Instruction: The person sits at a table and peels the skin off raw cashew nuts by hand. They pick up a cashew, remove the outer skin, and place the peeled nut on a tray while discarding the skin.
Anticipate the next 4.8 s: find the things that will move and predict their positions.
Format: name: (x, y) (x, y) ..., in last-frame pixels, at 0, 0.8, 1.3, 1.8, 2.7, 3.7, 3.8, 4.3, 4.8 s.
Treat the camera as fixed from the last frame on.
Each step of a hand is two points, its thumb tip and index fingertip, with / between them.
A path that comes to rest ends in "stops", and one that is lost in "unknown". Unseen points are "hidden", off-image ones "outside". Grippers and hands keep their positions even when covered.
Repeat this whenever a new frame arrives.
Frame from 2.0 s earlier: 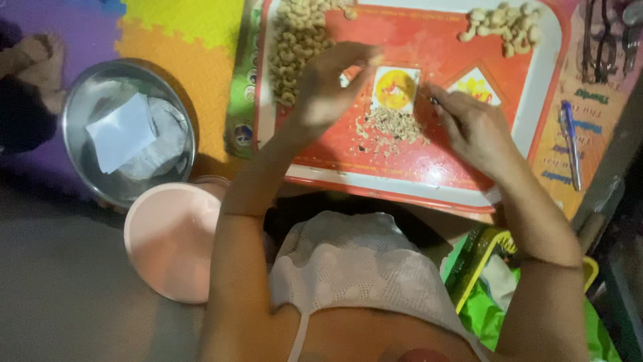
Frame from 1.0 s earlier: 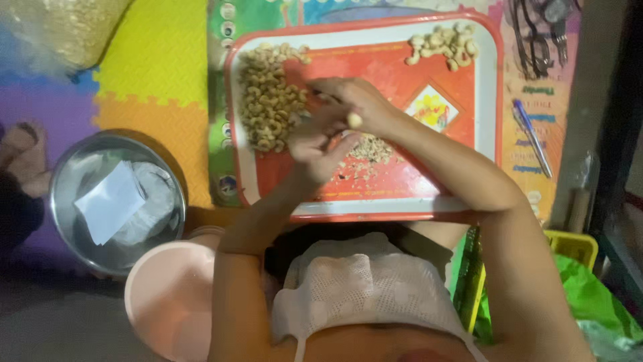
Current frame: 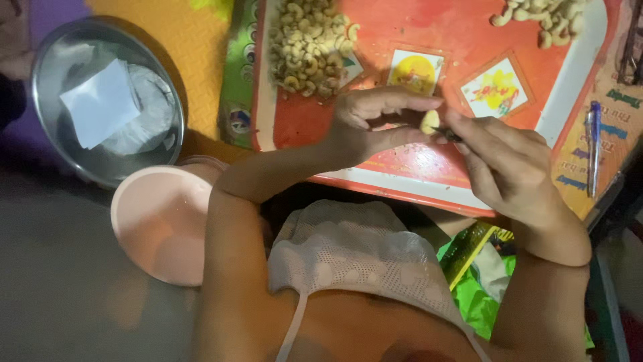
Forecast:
small dark-handled peeling knife: (449, 134) hidden hidden hidden hidden (469, 109) (464, 121) (451, 125) (448, 130)
cashew nut: (430, 122) (430, 119) (432, 115) (426, 106) hidden (430, 96) (429, 98) (427, 107) (427, 114)
left hand: (422, 145)/(434, 107) (433, 127)/(443, 100) (431, 126)/(440, 91) (427, 113)/(426, 86) (428, 110)/(423, 99) (423, 111)/(432, 72) (422, 109)/(434, 78) (430, 120)/(437, 95) (429, 131)/(435, 93)
right hand: (469, 141)/(453, 111) (459, 134)/(440, 114) (470, 133)/(449, 112) (466, 122)/(444, 103) (458, 115)/(444, 94) (476, 119)/(464, 93) (465, 134)/(454, 104) (455, 133)/(447, 100) (464, 134)/(443, 106)

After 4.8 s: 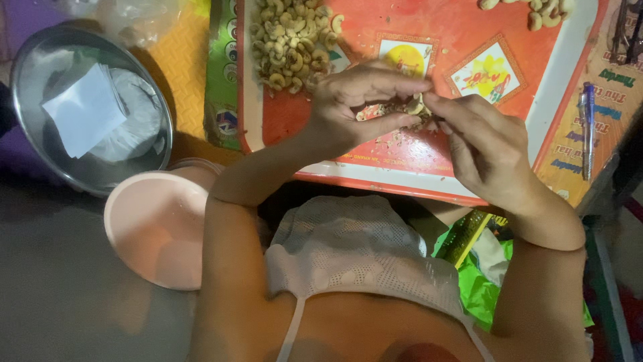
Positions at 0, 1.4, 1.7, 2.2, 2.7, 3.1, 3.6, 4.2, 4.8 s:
small dark-handled peeling knife: (439, 120) (438, 135) (432, 150) (416, 148) (421, 130) (425, 113) (432, 90) (482, 131) (453, 127)
cashew nut: (416, 105) (382, 137) (373, 128) hidden hidden hidden hidden hidden hidden
cashew nut: hidden hidden hidden hidden hidden hidden hidden (453, 116) (427, 107)
left hand: (419, 122)/(423, 83) (383, 137)/(384, 135) (372, 129)/(381, 125) (481, 37)/(465, 41) unknown
right hand: (455, 123)/(432, 96) (436, 142)/(429, 119) (423, 163)/(420, 129) (410, 156)/(405, 133) (497, 92)/(477, 80) (452, 44)/(442, 45) (438, 95)/(426, 74) (490, 133)/(495, 104) (459, 132)/(456, 100)

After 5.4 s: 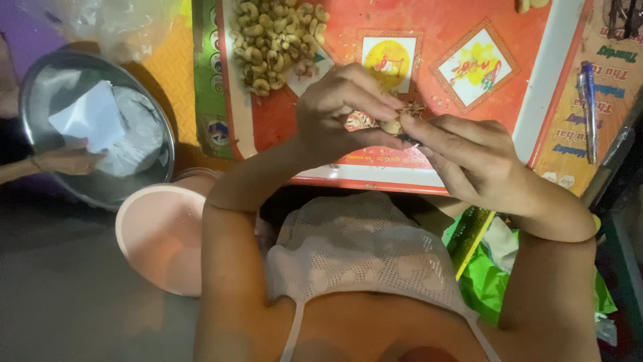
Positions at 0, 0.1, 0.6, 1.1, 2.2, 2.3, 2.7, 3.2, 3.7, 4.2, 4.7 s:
small dark-handled peeling knife: (412, 141) (412, 140) (414, 139) (415, 141) (422, 130) (422, 129) (418, 125) (425, 120) (433, 116) (416, 137) (418, 133)
cashew nut: (392, 127) (391, 126) (393, 121) (396, 130) (402, 113) (403, 117) (401, 114) (402, 107) (399, 98) (400, 120) (395, 117)
left hand: (402, 142)/(388, 114) (406, 148)/(384, 119) (406, 136)/(376, 120) (406, 142)/(391, 117) (390, 132)/(393, 85) (395, 137)/(398, 92) (394, 132)/(395, 91) (399, 125)/(394, 78) (401, 116)/(403, 82) (396, 137)/(404, 104) (400, 131)/(402, 98)
right hand: (425, 140)/(410, 118) (425, 142)/(408, 119) (425, 138)/(407, 114) (421, 143)/(405, 125) (415, 138)/(415, 107) (417, 136)/(418, 104) (417, 130)/(414, 103) (433, 106)/(408, 85) (435, 123)/(424, 91) (425, 143)/(404, 107) (420, 128)/(398, 110)

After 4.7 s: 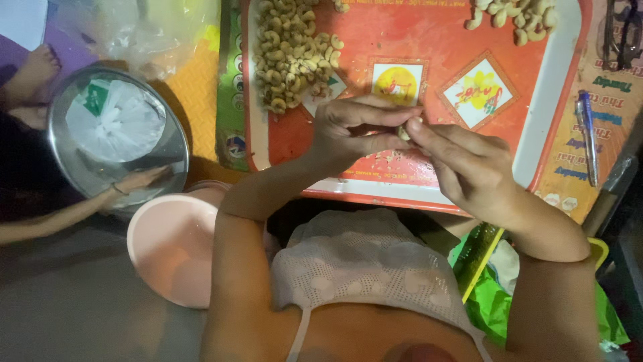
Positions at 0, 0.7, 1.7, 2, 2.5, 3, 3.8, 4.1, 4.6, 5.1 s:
small dark-handled peeling knife: (425, 146) (426, 141) (423, 132) (422, 129) (440, 131) (456, 134) hidden hidden (454, 139) (466, 167)
cashew nut: (404, 132) (405, 125) (405, 120) (407, 117) (405, 123) (405, 123) (408, 134) (409, 127) (418, 123) (444, 148)
left hand: (408, 145)/(411, 114) (404, 143)/(409, 105) (406, 137)/(403, 88) (409, 134)/(402, 84) (407, 135)/(399, 95) (406, 143)/(404, 108) (422, 153)/(415, 121) (416, 142)/(412, 117) (415, 135)/(433, 107) (433, 158)/(455, 134)
right hand: (427, 142)/(407, 125) (433, 150)/(427, 115) (435, 132)/(413, 111) (433, 129)/(419, 106) (425, 131)/(410, 111) (452, 145)/(451, 107) (431, 153)/(412, 136) (434, 147)/(415, 129) (441, 142)/(440, 131) (466, 174)/(472, 143)

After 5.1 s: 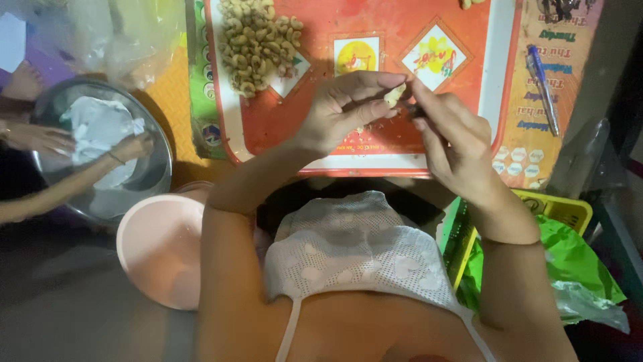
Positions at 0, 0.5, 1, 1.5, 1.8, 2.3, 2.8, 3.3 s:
small dark-handled peeling knife: (417, 111) (413, 139) (405, 130) (398, 122) (398, 123) (400, 137) (393, 139) (390, 143)
cashew nut: (395, 96) (396, 131) (390, 125) (385, 122) (383, 118) (382, 122) (378, 129) (375, 136)
left hand: (387, 107)/(402, 80) (387, 137)/(401, 115) (386, 136)/(389, 110) (386, 133)/(390, 107) (383, 134)/(384, 106) (377, 134)/(392, 108) (374, 135)/(388, 112) (371, 140)/(381, 118)
right hand: (419, 119)/(417, 85) (420, 138)/(411, 115) (419, 124)/(397, 105) (405, 125)/(394, 103) (410, 119)/(398, 101) (401, 144)/(396, 116) (396, 143)/(387, 121) (392, 145)/(380, 126)

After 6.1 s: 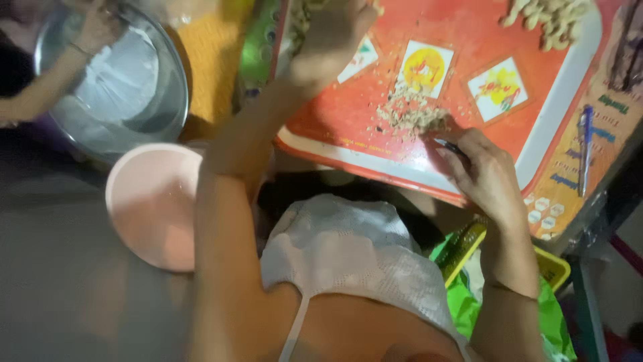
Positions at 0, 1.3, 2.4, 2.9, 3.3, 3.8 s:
small dark-handled peeling knife: (451, 148) (470, 112) (466, 116) hidden hidden hidden
cashew nut: hidden (451, 99) (452, 106) (451, 94) (445, 92) (445, 86)
left hand: (368, 18)/(347, 17) (441, 108)/(469, 79) (443, 114)/(467, 85) (444, 99)/(465, 74) (443, 92)/(465, 74) (444, 86)/(465, 70)
right hand: (443, 154)/(441, 142) (479, 122)/(481, 90) (486, 125)/(473, 99) (467, 116)/(470, 90) (456, 113)/(461, 88) (466, 103)/(459, 84)

